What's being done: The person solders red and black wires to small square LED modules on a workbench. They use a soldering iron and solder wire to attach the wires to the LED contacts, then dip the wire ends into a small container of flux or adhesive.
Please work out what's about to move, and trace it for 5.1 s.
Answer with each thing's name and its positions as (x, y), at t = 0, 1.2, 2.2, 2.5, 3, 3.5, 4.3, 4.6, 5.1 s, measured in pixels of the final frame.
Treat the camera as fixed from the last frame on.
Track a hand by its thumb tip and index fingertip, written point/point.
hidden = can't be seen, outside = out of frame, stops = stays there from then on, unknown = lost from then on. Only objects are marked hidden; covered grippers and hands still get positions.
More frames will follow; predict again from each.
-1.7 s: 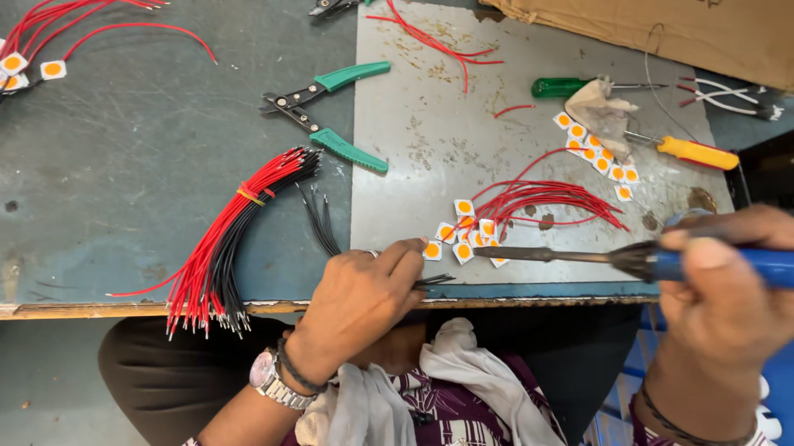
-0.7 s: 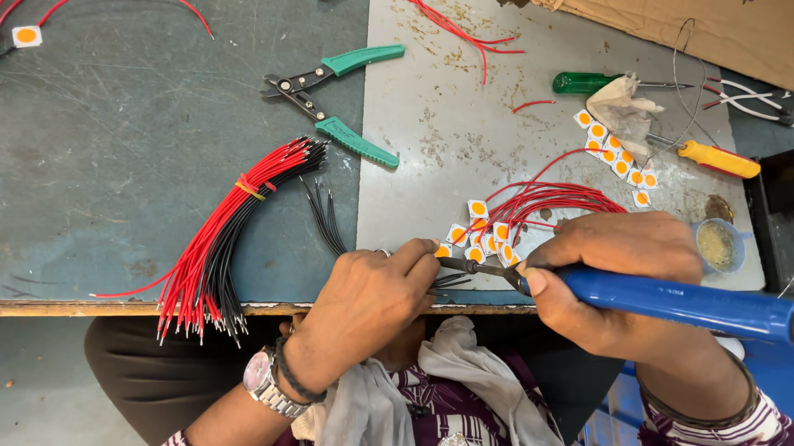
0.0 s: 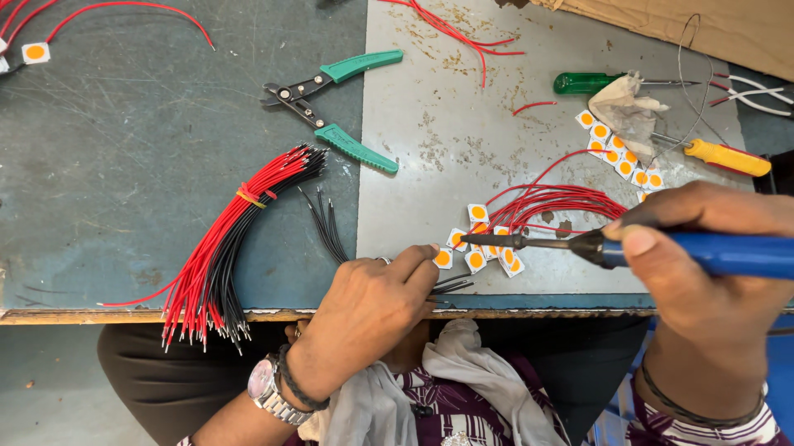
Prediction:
blue soldering iron: (651, 250) (614, 300) (784, 325) outside (763, 371) (759, 360) (571, 212) (483, 186) (471, 174)
small bunch of black wires: (360, 266) (352, 249) (342, 269) (331, 261) (317, 251) (311, 253) (358, 227) (346, 235) (359, 263)
square LED module with red wire: (443, 258) (443, 258) (419, 261) (305, 224) (332, 219) (333, 221) (437, 201) stops
left hand: (430, 297)/(422, 277) (420, 280)/(421, 263) (389, 287)/(392, 265) (342, 248)/(340, 234) (342, 237)/(335, 229) (334, 240)/(328, 234) (394, 230)/(392, 214) (390, 231)/(387, 216) (394, 265)/(395, 248)
right hand: (631, 226)/(631, 233) (545, 285)/(558, 278) outside outside (754, 334)/(756, 337) (753, 330)/(752, 330) (550, 249)/(556, 223) (475, 232)/(474, 193) (438, 242)/(460, 183)

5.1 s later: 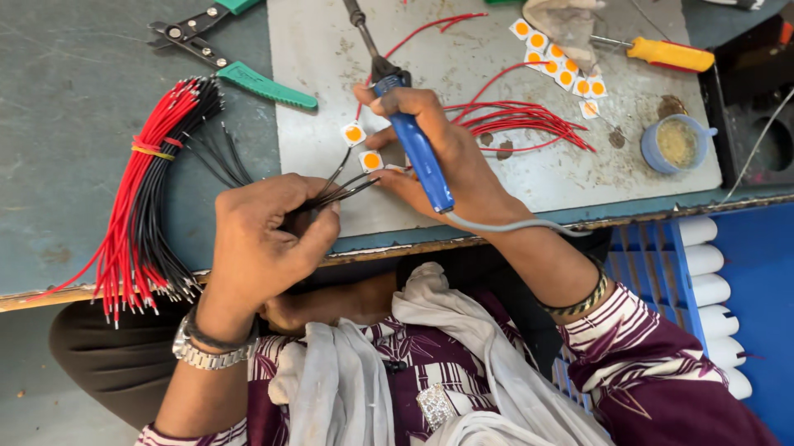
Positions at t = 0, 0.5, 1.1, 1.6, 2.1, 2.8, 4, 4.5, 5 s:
blue soldering iron: (397, 99) (408, 110) (402, 136) (430, 141) (578, 167) (537, 175) (537, 170) (551, 156) (492, 131)
square LED module with red wire: (371, 161) (371, 161) (375, 183) (376, 192) (377, 190) (379, 188) (379, 188) (379, 188) (369, 177)
left hand: (330, 206)/(328, 188) (336, 211)/(332, 200) (354, 226)/(350, 207) (357, 244)/(352, 209) (358, 236)/(349, 212) (358, 233)/(353, 212) (354, 232)/(353, 212) (358, 226)/(356, 204) (354, 217)/(347, 194)
right hand: (378, 180)/(384, 109) (397, 179)/(396, 118) (384, 193)/(390, 143) (414, 179)/(412, 134) (574, 152)/(557, 149) (484, 174)/(480, 170) (485, 173)/(479, 168) (518, 158)/(512, 151) (470, 159)/(470, 131)

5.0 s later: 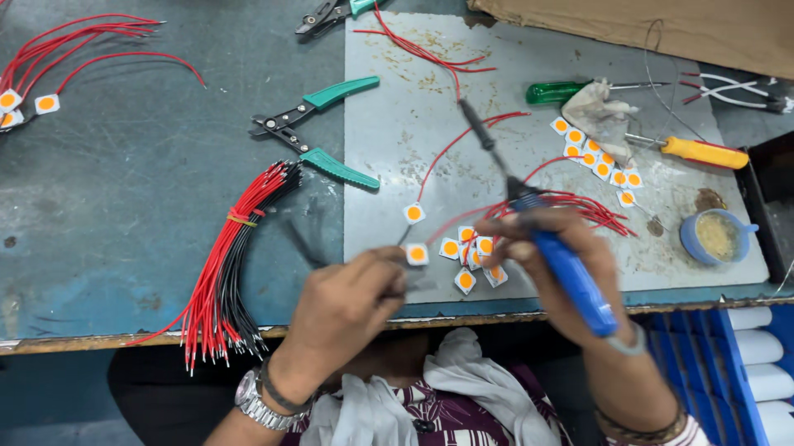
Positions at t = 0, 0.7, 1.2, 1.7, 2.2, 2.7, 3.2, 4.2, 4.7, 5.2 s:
blue soldering iron: (536, 223) (499, 214) (508, 217) (552, 225) (599, 286) (581, 282) (600, 286) (603, 293) (586, 252) (460, 245)
small bunch of black wires: (335, 270) (337, 262) (348, 268) (349, 265) (349, 264) (348, 263) (349, 262) (349, 259) (355, 261) (341, 253)
square LED module with red wire: (417, 254) (427, 231) (434, 218) stops
square LED module with red wire: (450, 248) (450, 248) (450, 248) (441, 269) (439, 267) (436, 267) (434, 267) (435, 266) (435, 266) (437, 243)
square LED module with red wire: (465, 281) (465, 281) (465, 281) (465, 281) (465, 281) (465, 281) (465, 281) (465, 281) (465, 281) (442, 273)
left hand: (400, 290)/(396, 269) (385, 260)/(383, 250) (407, 280)/(402, 269) (410, 285)/(401, 276) (414, 284)/(410, 270) (415, 285)/(412, 270) (415, 288)/(418, 266) (417, 287)/(421, 264) (416, 284)/(413, 267) (392, 249)/(393, 235)
right hand: (514, 246)/(515, 221) (484, 262)/(495, 229) (483, 262)/(501, 223) (554, 251)/(550, 205) (575, 281)/(567, 267) (526, 277)/(525, 269) (555, 275)/(551, 266) (551, 283)/(544, 273) (556, 263)/(550, 247) (440, 285)/(444, 259)

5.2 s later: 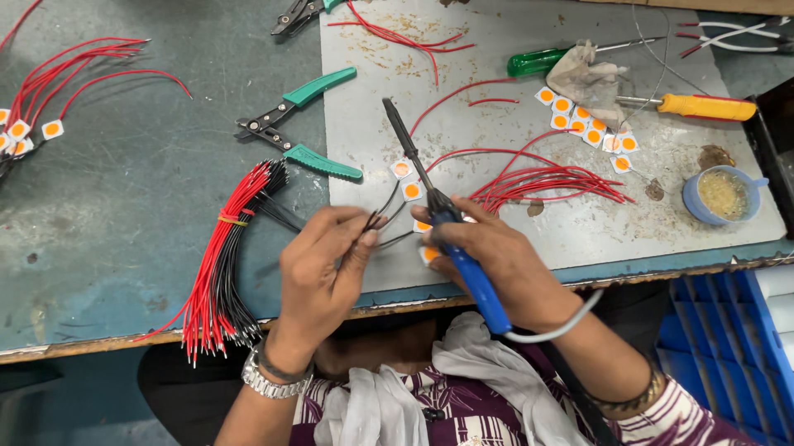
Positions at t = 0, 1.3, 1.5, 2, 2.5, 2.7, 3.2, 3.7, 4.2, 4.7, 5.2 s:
blue soldering iron: (448, 225) (631, 270) (596, 275) (569, 258) (572, 267) (582, 261) (569, 267) (585, 256) (539, 200) (450, 222) (450, 228)
small bunch of black wires: (329, 242) (345, 266) (342, 270) (342, 272) (344, 275) (347, 273) (347, 274) (346, 277) (343, 273) (338, 263) (354, 288)
square LED module with red wire: (431, 254) (420, 255) (420, 254) (420, 254) (420, 254) (420, 254) (420, 254) (420, 254) (414, 250) (390, 208) (389, 204)
square LED module with red wire: hidden (454, 217) (454, 217) (454, 217) (454, 217) (454, 217) (454, 217) (454, 217) (454, 217) (425, 245) (424, 256)
left hand: (378, 235)/(379, 221) (400, 278)/(394, 276) (401, 275)/(395, 274) (404, 276)/(400, 269) (409, 277)/(405, 269) (411, 276)/(405, 269) (411, 278)/(405, 272) (410, 277)/(405, 271) (402, 270)/(392, 265) (373, 250)/(371, 238) (403, 282)/(401, 270)
right hand: (433, 267)/(431, 240) (657, 263)/(637, 255) (584, 270)/(575, 260) (527, 248)/(530, 245) (522, 256)/(521, 251) (531, 251)/(532, 246) (508, 259)/(511, 255) (536, 245)/(537, 238) (509, 222)/(504, 186) (452, 256)/(438, 222) (436, 264)/(435, 238)

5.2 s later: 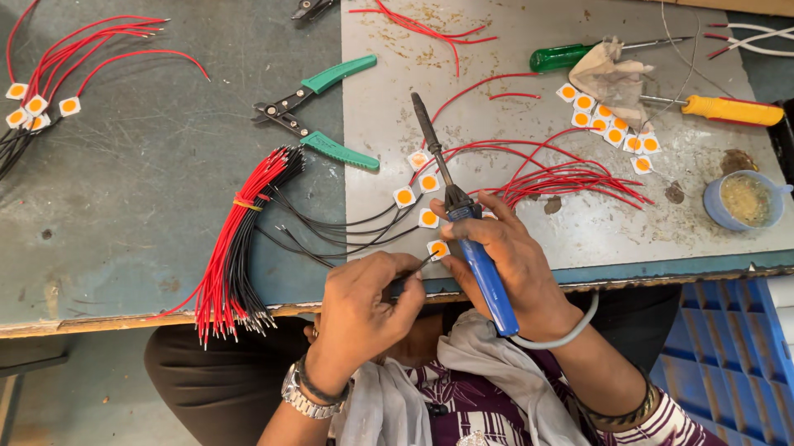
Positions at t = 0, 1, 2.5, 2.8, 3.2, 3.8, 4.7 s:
blue soldering iron: (465, 223) (595, 236) (602, 267) (590, 266) (571, 206) (557, 179) (482, 208)
small bunch of black wires: (366, 279) (364, 276) (361, 276) (361, 276) (357, 269) (349, 252) (369, 261)
square LED module with red wire: (438, 250) (437, 251) (437, 251) (437, 251) (429, 242) (430, 232) (432, 217)
left hand: (415, 275)/(413, 263) (418, 271)/(413, 269) (420, 272)/(413, 271) (420, 272)/(414, 269) (410, 263)/(399, 258) (386, 236)/(384, 231) (413, 254)/(413, 240)
right hand: (449, 259)/(451, 233) (597, 261)/(592, 217) (547, 258)/(550, 253) (524, 262)/(534, 255) (535, 236)/(537, 200) (527, 213)/(534, 179) (476, 251)/(459, 210)

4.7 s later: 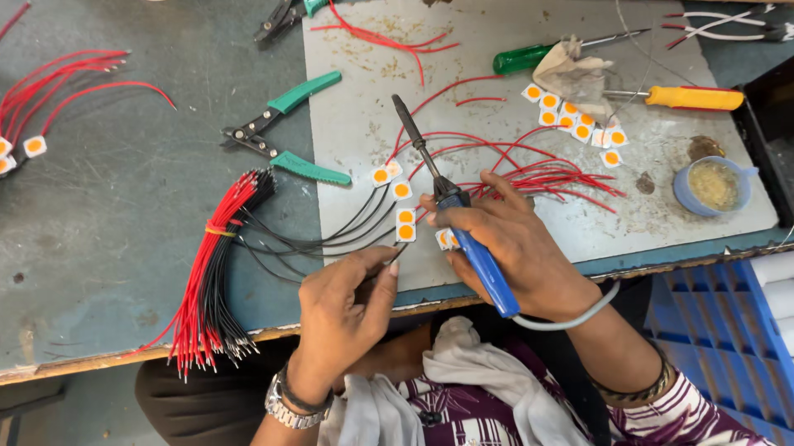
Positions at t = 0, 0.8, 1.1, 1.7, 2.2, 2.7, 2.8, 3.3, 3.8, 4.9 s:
blue soldering iron: (457, 213) (445, 206) (431, 210) (444, 217) (448, 223) (481, 221) (525, 212) (591, 264) (564, 267) (564, 259)
small bunch of black wires: (347, 275) (353, 279) (351, 285) (347, 287) (344, 266) (337, 261) (337, 260) (346, 259) stops
square LED module with red wire: (445, 239) (439, 249) (422, 265) (422, 259) stops
left hand: (391, 264)/(391, 251) (397, 266)/(395, 262) (397, 275)/(395, 270) (401, 289)/(394, 282) (406, 283)/(396, 276) stops
right hand: (456, 256)/(434, 217) (445, 253)/(425, 217) (428, 269)/(412, 225) (432, 266)/(426, 228) (436, 269)/(430, 234) (470, 248)/(462, 219) (517, 241)/(519, 202) (577, 267)/(582, 248) (515, 267)/(523, 259) (497, 263)/(503, 255)

